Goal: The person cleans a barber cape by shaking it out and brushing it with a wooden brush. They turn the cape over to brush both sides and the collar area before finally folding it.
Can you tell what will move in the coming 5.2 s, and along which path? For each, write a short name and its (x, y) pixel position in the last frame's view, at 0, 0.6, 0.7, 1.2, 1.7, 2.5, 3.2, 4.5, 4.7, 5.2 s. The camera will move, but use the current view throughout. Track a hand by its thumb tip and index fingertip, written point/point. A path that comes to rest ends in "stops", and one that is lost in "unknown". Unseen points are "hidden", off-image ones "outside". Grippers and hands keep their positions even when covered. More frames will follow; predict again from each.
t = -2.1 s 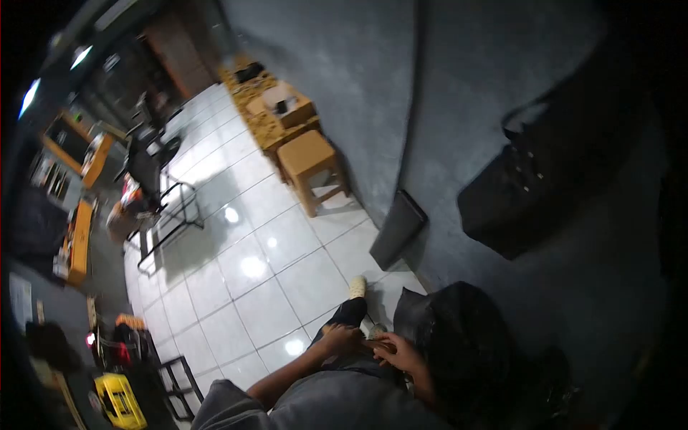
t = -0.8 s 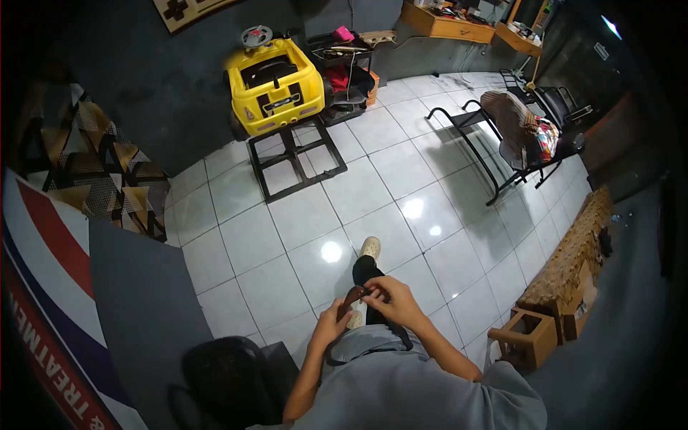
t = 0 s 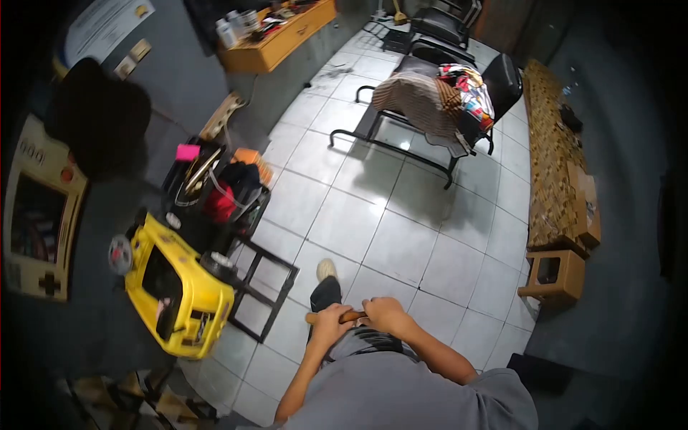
long wooden brush: (346, 316) (372, 152) (382, 135) (454, 81) (473, 84) (431, 73) (461, 154) (481, 372) (470, 400) (454, 393)
gold and black striped barber cape: (419, 105) (419, 105) (419, 105) (419, 105) (428, 101) (410, 105) (415, 135) (422, 334) (425, 342) (411, 330)
left hand: (352, 323)/(350, 308) (368, 156)/(371, 142) (376, 136)/(379, 123) (438, 77)/(433, 67) (449, 74)/(450, 75) (406, 65)/(411, 71) (413, 101)/(416, 104) (447, 331)/(441, 343) (447, 327)/(449, 330) (420, 301)/(424, 295)
right hand: (363, 320)/(369, 310) (380, 163)/(388, 167) (389, 149)/(396, 155) (453, 86)/(455, 91) (474, 89)/(478, 90) (418, 82)/(419, 80) (440, 154)/(439, 158) (444, 365)/(464, 358) (438, 383)/(452, 383) (435, 376)/(443, 377)

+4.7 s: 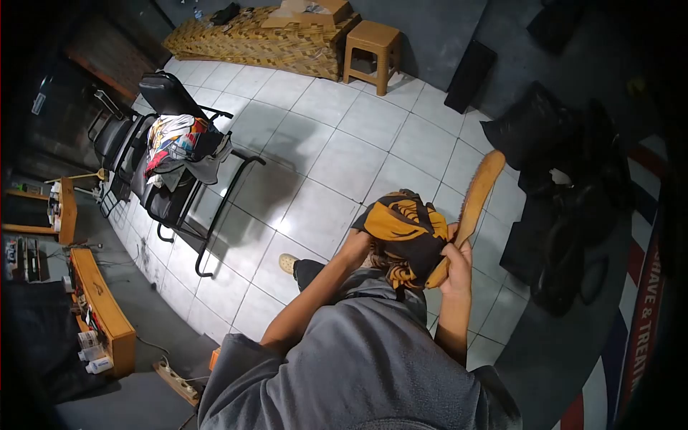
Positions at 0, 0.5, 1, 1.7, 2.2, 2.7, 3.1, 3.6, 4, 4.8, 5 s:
long wooden brush: (474, 206) (462, 221) (458, 199) (371, 228) (352, 243) (407, 213) (460, 204) (431, 233) (431, 239) (366, 232) (353, 259)
gold and black striped barber cape: (403, 231) (388, 243) (387, 242) (358, 251) (353, 264) (368, 255) (381, 238) (368, 251) (368, 250) (342, 263) (335, 266)
left hand: (380, 220)/(386, 214) (346, 248)/(342, 240) (349, 234)/(352, 233) (367, 303)/(387, 295) (369, 313)/(380, 300) (363, 301)/(366, 284) (325, 253)/(334, 241) (340, 302)/(357, 293) (330, 279)/(352, 266) (331, 312)/(349, 298) (341, 317)/(361, 304)
right hand: (442, 247)/(446, 230) (435, 243)/(438, 235) (435, 229)/(435, 225) (387, 260)/(384, 259) (369, 277)/(372, 274) (404, 234)/(403, 236) (435, 220)/(436, 218) (418, 256)/(425, 257) (419, 265)/(427, 262) (375, 262)/(380, 259) (373, 273)/(373, 269)

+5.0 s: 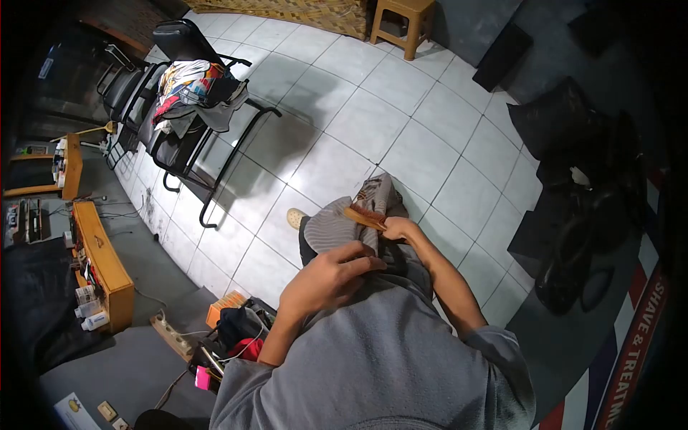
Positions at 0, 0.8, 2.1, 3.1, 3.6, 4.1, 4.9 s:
long wooden brush: (368, 219) (398, 167) (437, 164) (405, 167) (423, 157) stops
gold and black striped barber cape: (349, 224) (377, 211) (368, 215) (355, 212) (345, 218) (353, 217) (363, 218)
left hand: (357, 280)/(382, 268) (365, 230)/(370, 194) (336, 225)/(346, 198) (362, 223)/(361, 190) (296, 199)/(298, 190) (320, 207)/(323, 182) (355, 215)/(353, 193)
right hand: (387, 236)/(387, 232) (397, 229)/(398, 219) (419, 226)/(428, 224) (375, 219)/(386, 206) (392, 204)/(392, 198) (396, 205)/(396, 201) (380, 213)/(383, 208)

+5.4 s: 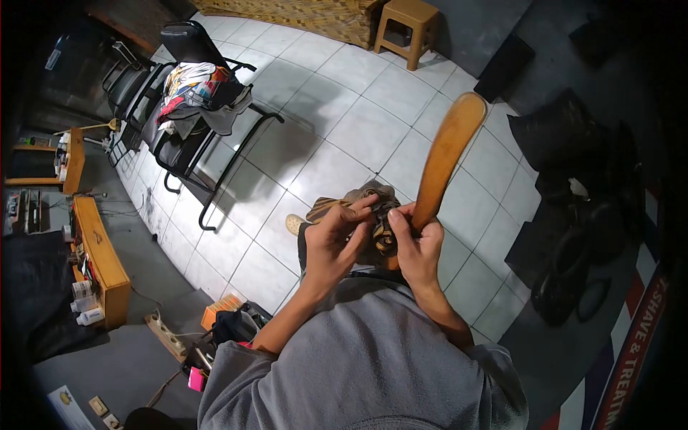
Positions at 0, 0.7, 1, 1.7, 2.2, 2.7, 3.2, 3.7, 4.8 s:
long wooden brush: (437, 172) (419, 160) (422, 159) (423, 158) (376, 175) (416, 171) (355, 193) (431, 197) (409, 187)
gold and black striped barber cape: (371, 218) (373, 216) (376, 214) (377, 207) (365, 218) (338, 216) (343, 212) (365, 205) (352, 198)
left hand: (367, 222)/(366, 216) (366, 220)/(364, 218) (375, 219)/(372, 213) (382, 215)/(386, 190) (329, 225)/(345, 204) (263, 194)/(264, 180) (366, 208)/(373, 219) (343, 195)/(353, 188) (319, 172)/(321, 146)
right hand: (394, 212)/(395, 216) (387, 214)/(390, 219) (389, 215)/(391, 216) (396, 212)/(398, 203) (387, 223)/(387, 201) (414, 228)/(425, 218) (370, 238)/(379, 231) (412, 231)/(409, 221) (424, 198)/(413, 216)

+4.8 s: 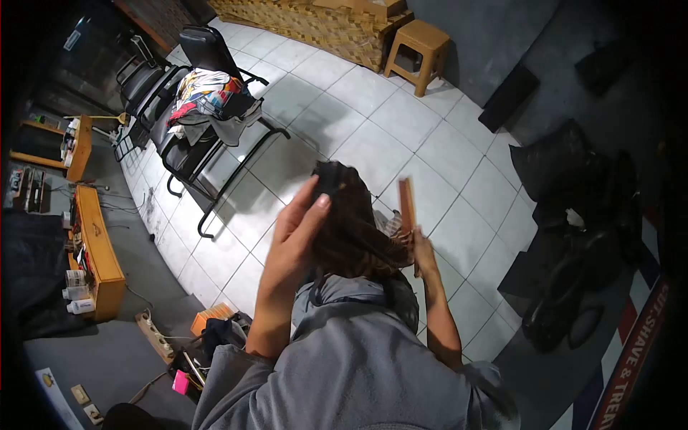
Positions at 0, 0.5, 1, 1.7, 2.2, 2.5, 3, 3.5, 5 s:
long wooden brush: (407, 215) (388, 235) (379, 167) (298, 92) (302, 191) (237, 68) (320, 166) hidden hidden
gold and black striped barber cape: (353, 226) (349, 218) (334, 191) (195, 121) (146, 101) (161, 106) (163, 85) (199, 62) (210, 50)
left hand: (324, 200)/(328, 174) (347, 188)/(347, 151) (326, 175)/(311, 148) (187, 89)/(185, 77) (141, 76)/(148, 68) (175, 78)/(178, 72) (166, 63)/(162, 63) (203, 38)/(196, 43) (203, 26)/(200, 27)
right hand: (421, 226)/(409, 242) (387, 248)/(389, 247) (376, 215)/(372, 200) (297, 127)/(287, 143) (305, 201)/(315, 205) (235, 94)/(231, 111) (315, 166)/(331, 175) (280, 141)/(286, 148) (266, 137)/(271, 140)

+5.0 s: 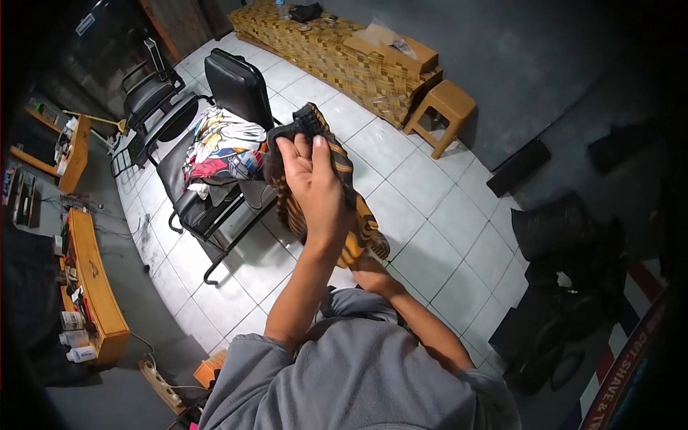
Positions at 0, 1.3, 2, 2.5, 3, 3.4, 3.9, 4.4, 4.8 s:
long wooden brush: hidden (396, 184) (419, 175) (474, 213) (400, 236) (399, 237) (398, 238) (405, 228) (422, 223)
gold and black striped barber cape: (337, 191) (339, 225) (373, 255) (399, 229) (417, 193) (418, 179) (385, 213) (390, 218) (384, 231)
left hand: (321, 135)/(314, 133) (353, 206)/(341, 200) (383, 264)/(378, 252) (425, 219)/(421, 227) (399, 153)/(405, 157) (416, 179)/(414, 182) (359, 161)/(366, 160) (390, 184)/(393, 183) (378, 184)/(381, 187)
right hand: (349, 263)/(348, 260) (367, 254)/(381, 230) (408, 244)/(408, 232) (458, 248)/(435, 260) (408, 244)/(401, 258) (398, 231)/(386, 245) (409, 253)/(398, 264) (426, 254)/(399, 266) (421, 249)/(412, 261)

